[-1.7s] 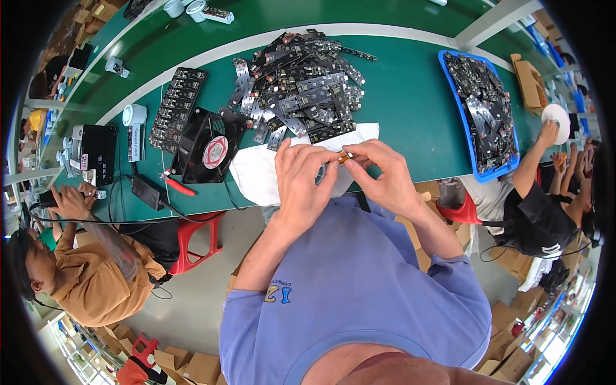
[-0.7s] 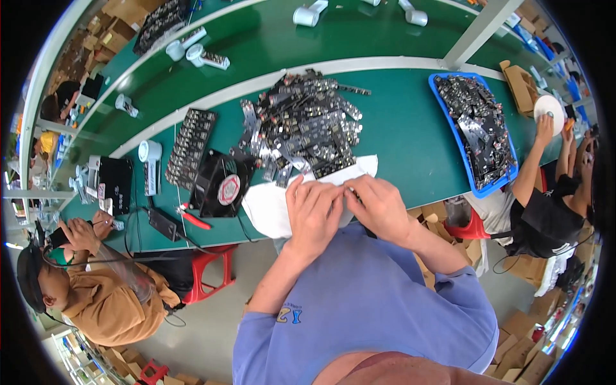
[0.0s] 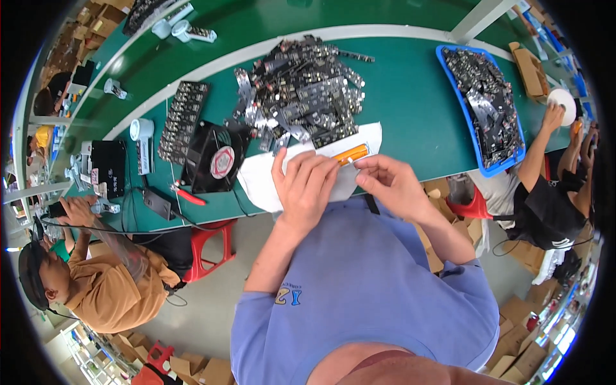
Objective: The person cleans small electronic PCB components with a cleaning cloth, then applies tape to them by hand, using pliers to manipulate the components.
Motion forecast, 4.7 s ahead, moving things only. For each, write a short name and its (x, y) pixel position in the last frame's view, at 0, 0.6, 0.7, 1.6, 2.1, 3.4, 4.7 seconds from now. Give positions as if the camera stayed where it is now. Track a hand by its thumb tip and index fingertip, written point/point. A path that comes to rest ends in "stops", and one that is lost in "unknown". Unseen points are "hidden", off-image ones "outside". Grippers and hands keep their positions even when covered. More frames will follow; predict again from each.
light blue handheld fan housing: (339, 161) (329, 172) (328, 169) (328, 166) (326, 168) (340, 138) (310, 2)
narrow black circuit board: (371, 172) (352, 168) (351, 167) (355, 164) (342, 165) (363, 140) (324, 7)
left hand: (332, 168)/(333, 162) (326, 177)/(320, 153) (323, 178)/(316, 149) (316, 189)/(325, 173) (323, 181)/(321, 166) (322, 209)/(326, 204) (321, 194)/(320, 183)
right hand: (357, 181)/(354, 164) (356, 178)/(348, 160) (353, 174)/(343, 157) (355, 174)/(348, 157) (352, 173)/(343, 159) (370, 158)/(367, 143) outside

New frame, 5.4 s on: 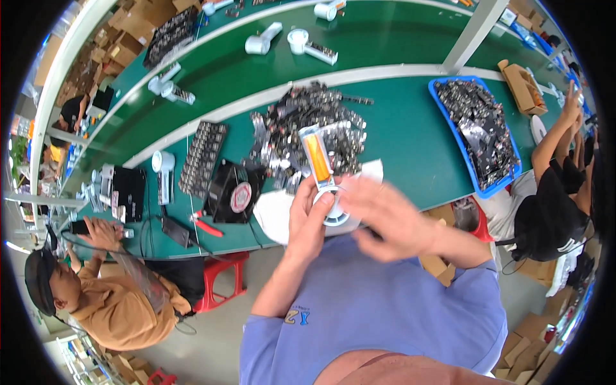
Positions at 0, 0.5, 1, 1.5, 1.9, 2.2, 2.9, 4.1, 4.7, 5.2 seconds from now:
light blue handheld fan housing: (323, 179) (329, 211) (336, 205) (339, 201) (338, 201) (335, 202) (338, 199) (341, 193) (341, 198) (343, 192)
narrow black circuit board: hidden hidden (351, 143) (363, 142) (365, 200) (361, 195) (371, 191) (365, 205) stops
left hand: (328, 193)/(325, 171) (325, 229)/(314, 198) (338, 221)/(341, 213) (338, 216)/(339, 206) (336, 218)/(338, 209) (335, 216)/(338, 210) (338, 214)/(338, 200) (344, 208)/(342, 204) stops
right hand: (362, 226)/(340, 206) (357, 216)/(347, 198) (346, 148)/(347, 132) (360, 136)/(357, 124) (349, 208)/(347, 200) (345, 208)/(346, 205) (352, 198)/(350, 193) (354, 205)/(351, 196) stops

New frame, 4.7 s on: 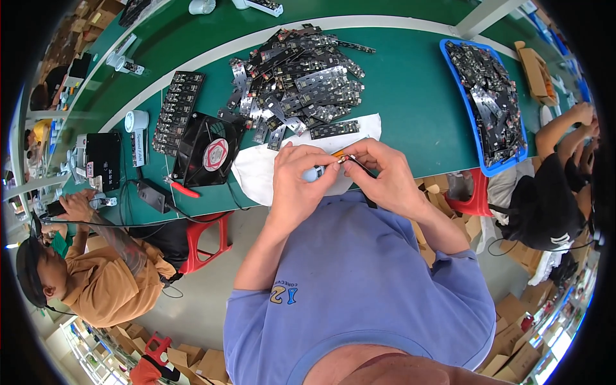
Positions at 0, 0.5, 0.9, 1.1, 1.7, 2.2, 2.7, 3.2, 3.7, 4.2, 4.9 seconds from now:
narrow black circuit board: (361, 166) (362, 167) (362, 164) (360, 164) (362, 168) (361, 167) (362, 166) (360, 164) (360, 164) (359, 165) (358, 147)
right hand: (348, 164)/(346, 153) (348, 165)/(348, 153) (349, 162)/(348, 149) (349, 163)/(347, 150) (350, 164)/(349, 153) (350, 164)/(347, 152) (350, 162)/(347, 152) (350, 161)/(346, 151) (349, 163)/(344, 149) (347, 165)/(351, 155) (346, 150)/(346, 147)

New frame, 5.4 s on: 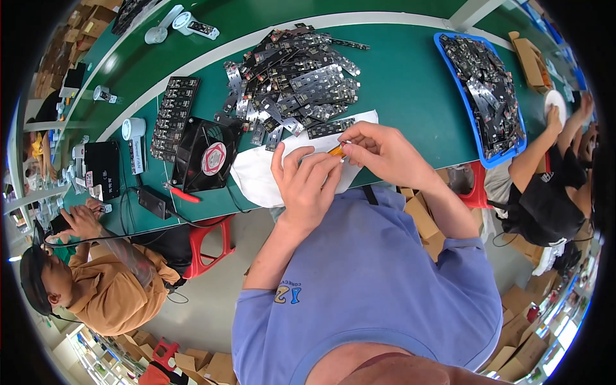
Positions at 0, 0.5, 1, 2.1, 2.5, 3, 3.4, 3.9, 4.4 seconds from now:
light blue handheld fan housing: (332, 155) (333, 152) (334, 149) (335, 151) (326, 155) (320, 159) (317, 159) stops
narrow black circuit board: (358, 144) (360, 150) (357, 157) (354, 162) (361, 163) (346, 156) (339, 155) (328, 157) (326, 155)
left hand: (335, 166)/(336, 160) (330, 159)/(331, 152) (333, 161)/(333, 151) (337, 163)/(336, 157) (321, 163)/(324, 158) (317, 165)/(318, 156) (316, 173)/(317, 164) (315, 175)/(307, 149) (311, 172)/(309, 151)
right hand: (345, 149)/(341, 145) (348, 154)/(340, 147) (348, 160)/(342, 147) (348, 162)/(344, 151) (349, 170)/(349, 154) (354, 166)/(346, 147) (351, 164)/(342, 147) (347, 163)/(333, 149) (339, 160)/(327, 148)

